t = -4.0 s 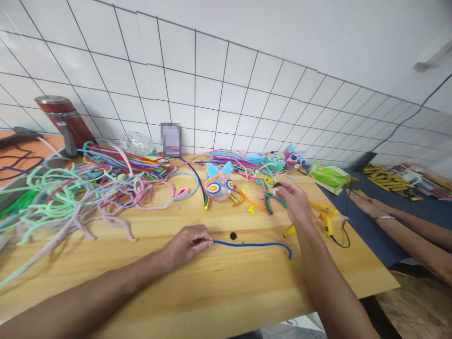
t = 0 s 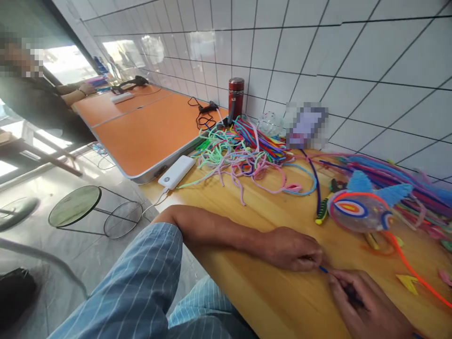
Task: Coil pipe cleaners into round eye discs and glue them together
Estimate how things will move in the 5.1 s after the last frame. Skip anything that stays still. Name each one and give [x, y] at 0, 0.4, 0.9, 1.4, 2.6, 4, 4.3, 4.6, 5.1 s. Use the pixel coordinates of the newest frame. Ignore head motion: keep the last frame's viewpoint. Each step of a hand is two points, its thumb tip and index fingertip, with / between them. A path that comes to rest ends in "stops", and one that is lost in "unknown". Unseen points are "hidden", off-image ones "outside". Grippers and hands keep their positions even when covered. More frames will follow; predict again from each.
dark blue pipe cleaner: [324, 270] [413, 331] [325, 272] [333, 269] outside [420, 335] outside outside outside
left hand: [316, 269]/[314, 268] [310, 270]/[311, 270] [313, 270]/[314, 270] [330, 266]/[322, 264] [318, 262]/[313, 262] [318, 264]/[312, 270] [327, 262]/[319, 265] [337, 256]/[323, 257] [318, 262]/[316, 265]

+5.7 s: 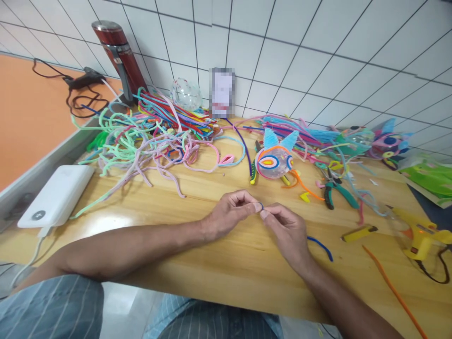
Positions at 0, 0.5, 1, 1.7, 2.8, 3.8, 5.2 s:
dark blue pipe cleaner: [314, 240] [325, 249] [326, 246] [311, 243] [313, 241] [259, 207] [265, 225]
left hand: [265, 208]/[257, 212] [262, 206]/[258, 207] [259, 201]/[253, 207] [258, 202]/[252, 207] [258, 208]/[253, 211] [258, 207]/[253, 208] [260, 198]/[252, 204]
right hand: [261, 212]/[262, 218] [264, 208]/[264, 215] [266, 203]/[266, 210] [260, 209]/[260, 215] [261, 209]/[260, 215] [261, 209]/[260, 216] [257, 206]/[257, 214]

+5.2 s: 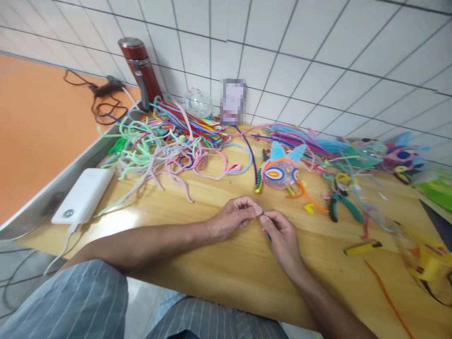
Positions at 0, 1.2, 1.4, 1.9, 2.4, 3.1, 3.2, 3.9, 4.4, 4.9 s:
dark blue pipe cleaner: [268, 235] [261, 216] [271, 239] [307, 296] [274, 245] [276, 257] [270, 258] [277, 255] [266, 258] [279, 256]

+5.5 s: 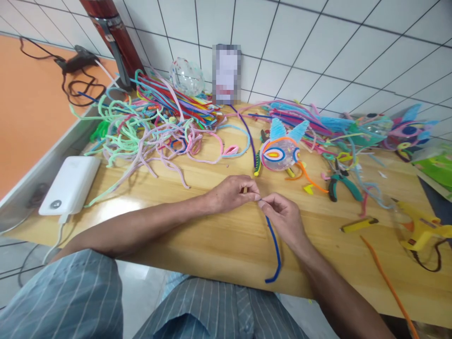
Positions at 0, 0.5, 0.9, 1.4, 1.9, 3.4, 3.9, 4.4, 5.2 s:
dark blue pipe cleaner: [275, 240] [276, 237] [283, 244] [272, 238] [286, 251] [284, 248] [281, 249] [282, 246] [278, 244]

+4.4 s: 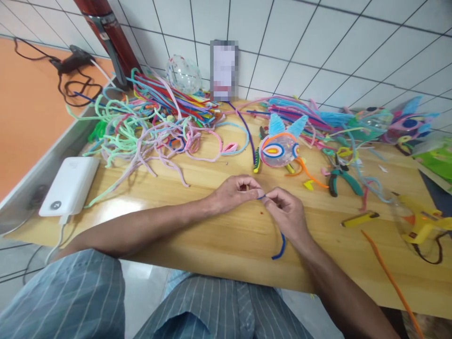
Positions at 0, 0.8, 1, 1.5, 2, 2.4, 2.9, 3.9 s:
dark blue pipe cleaner: [283, 242] [279, 240] [277, 237] [291, 245] [282, 237] [289, 243] [277, 236] [278, 235]
right hand: [264, 199]/[266, 207] [260, 196]/[261, 201] [261, 195]/[261, 200] [265, 200]/[267, 206] [264, 196]/[265, 202] [265, 200]/[267, 206] [262, 194]/[262, 198] [263, 194]/[263, 201]

